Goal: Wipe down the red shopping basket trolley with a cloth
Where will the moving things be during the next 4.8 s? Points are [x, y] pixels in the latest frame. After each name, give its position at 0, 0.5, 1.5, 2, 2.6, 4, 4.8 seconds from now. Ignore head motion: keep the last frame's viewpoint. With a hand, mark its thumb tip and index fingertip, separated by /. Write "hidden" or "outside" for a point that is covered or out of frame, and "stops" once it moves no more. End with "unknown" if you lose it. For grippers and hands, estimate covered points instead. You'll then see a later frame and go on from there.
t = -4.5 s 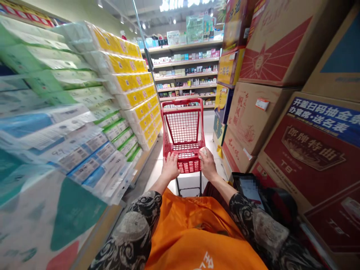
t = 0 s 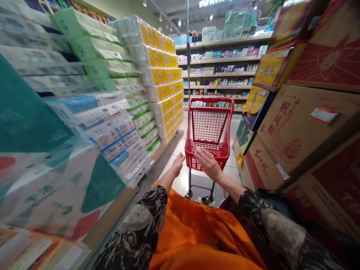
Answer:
small white cloth: [197, 153] [193, 160] [214, 163] [204, 164] [188, 160] [206, 171] [221, 151]
left hand: [183, 157]/[180, 152] [186, 175]/[184, 161] [201, 182]/[202, 166] [200, 181]/[199, 164] [183, 177]/[181, 162] [198, 179]/[196, 162] [192, 167]/[192, 152]
right hand: [201, 159]/[195, 153] [197, 170]/[190, 167] [217, 174]/[209, 169] [207, 174]/[200, 170] [191, 170]/[185, 167] [209, 177]/[202, 173] [218, 158]/[212, 150]

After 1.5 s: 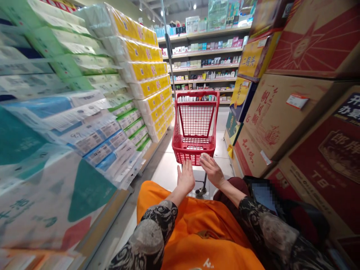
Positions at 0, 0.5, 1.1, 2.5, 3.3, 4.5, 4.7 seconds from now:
small white cloth: [202, 157] [193, 160] [177, 156] [196, 166] [207, 145] [213, 146] [202, 148]
left hand: [191, 177]/[191, 161] [189, 176]/[188, 160] [173, 174]/[170, 159] [187, 174]/[185, 158] [181, 163]/[180, 148] [192, 165]/[195, 152] [197, 167]/[200, 154]
right hand: [206, 168]/[198, 164] [196, 169]/[189, 166] [180, 166]/[174, 164] [198, 171]/[191, 168] [205, 152]/[199, 145] [214, 151]/[208, 144] [206, 155]/[199, 148]

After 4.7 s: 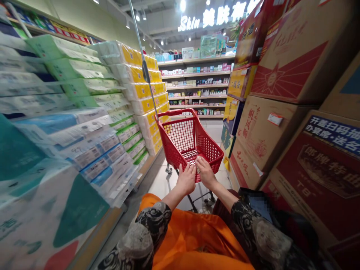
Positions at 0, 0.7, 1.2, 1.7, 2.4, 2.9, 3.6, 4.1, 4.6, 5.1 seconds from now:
red shopping basket trolley: [187, 146] [184, 148] [185, 148] [185, 148] [182, 151] [181, 152] [183, 151] stops
small white cloth: [198, 160] [212, 162] [209, 159] [220, 158] [207, 153] [191, 152] [185, 150] [202, 154] [187, 150] [143, 114]
left hand: [194, 180]/[196, 166] [203, 174]/[206, 162] [191, 166]/[195, 153] [180, 160]/[183, 148] [169, 162]/[172, 148] [162, 161]/[164, 146] [158, 159]/[161, 145] [166, 163]/[167, 149] [166, 165]/[167, 150] [147, 148]/[140, 134]
right hand: [201, 168]/[195, 161] [214, 167]/[208, 160] [212, 162]/[208, 155] [222, 161]/[217, 152] [208, 156]/[205, 149] [193, 156]/[189, 147] [186, 156]/[180, 148] [205, 157]/[199, 151] [191, 156]/[185, 148] [151, 124]/[141, 116]

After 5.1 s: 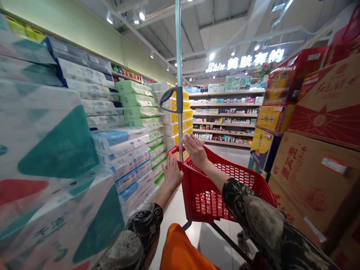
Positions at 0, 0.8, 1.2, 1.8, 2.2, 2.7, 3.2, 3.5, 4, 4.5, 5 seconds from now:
red shopping basket trolley: [217, 184] [211, 188] [217, 181] [216, 180] [214, 181] [213, 179] [214, 181] [216, 180] [215, 180] [214, 180] [212, 178]
small white cloth: [184, 140] [174, 133] [178, 182] [189, 189] [200, 181] [218, 182] [239, 192] [248, 212] [253, 209] [237, 191] [221, 182]
left hand: [180, 171]/[176, 156] [175, 171]/[170, 156] [174, 196]/[173, 179] [181, 201]/[181, 182] [191, 204]/[190, 186] [209, 214]/[208, 194] [228, 217]/[228, 198] [242, 224]/[243, 204] [241, 221]/[242, 203] [225, 210]/[226, 193] [212, 199]/[212, 184]
right hand: [190, 149]/[183, 141] [177, 141]/[170, 136] [181, 189]/[175, 185] [189, 197]/[183, 192] [204, 190]/[196, 183] [222, 195]/[213, 186] [241, 206]/[233, 196] [252, 223]/[242, 210] [257, 222]/[248, 207] [236, 200]/[229, 190] [223, 194]/[216, 184]

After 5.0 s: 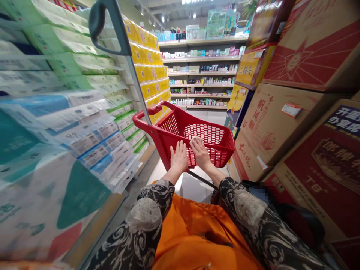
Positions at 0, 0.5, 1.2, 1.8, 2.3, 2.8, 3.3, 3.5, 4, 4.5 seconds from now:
red shopping basket trolley: [186, 138] [186, 137] [185, 138] [186, 138] [182, 136] [184, 141] [197, 144] [200, 144] [203, 141] [202, 140]
small white cloth: [194, 141] [182, 137] [170, 140] [156, 138] [188, 134] [214, 141] [218, 138] [202, 136] [177, 134] [182, 157]
left hand: [185, 156]/[185, 144] [176, 156]/[175, 145] [163, 155]/[162, 143] [153, 155]/[152, 142] [163, 140]/[165, 128] [167, 146]/[169, 133] [182, 150]/[184, 137] [187, 152]/[191, 136] [166, 138]/[167, 126] [159, 151]/[156, 133]
right hand: [196, 150]/[189, 143] [185, 149]/[177, 142] [172, 149]/[165, 145] [156, 146]/[150, 142] [190, 142]/[184, 134] [215, 149]/[211, 139] [219, 145]/[213, 136] [206, 143]/[200, 133] [181, 146]/[173, 135] [187, 163]/[177, 159]

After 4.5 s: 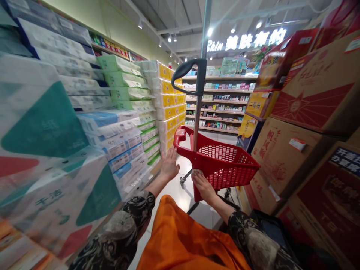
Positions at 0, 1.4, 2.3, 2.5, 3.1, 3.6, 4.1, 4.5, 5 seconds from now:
small white cloth: [195, 174] [191, 142] [232, 158] [224, 156] [235, 156] [230, 150] [230, 147] [210, 147] [205, 145]
left hand: [177, 165]/[176, 149] [183, 155]/[185, 148] [210, 158]/[207, 149] [211, 157]/[208, 149] [212, 155]/[204, 146] [209, 156]/[203, 145] [210, 161]/[206, 147] [200, 162]/[201, 147] [196, 163]/[197, 148]
right hand: [199, 181]/[190, 175] [195, 153]/[187, 147] [232, 167]/[226, 156] [225, 164]/[220, 153] [234, 163]/[226, 156] [226, 159]/[222, 149] [227, 154]/[223, 145] [213, 156]/[207, 147] [206, 154]/[201, 146]

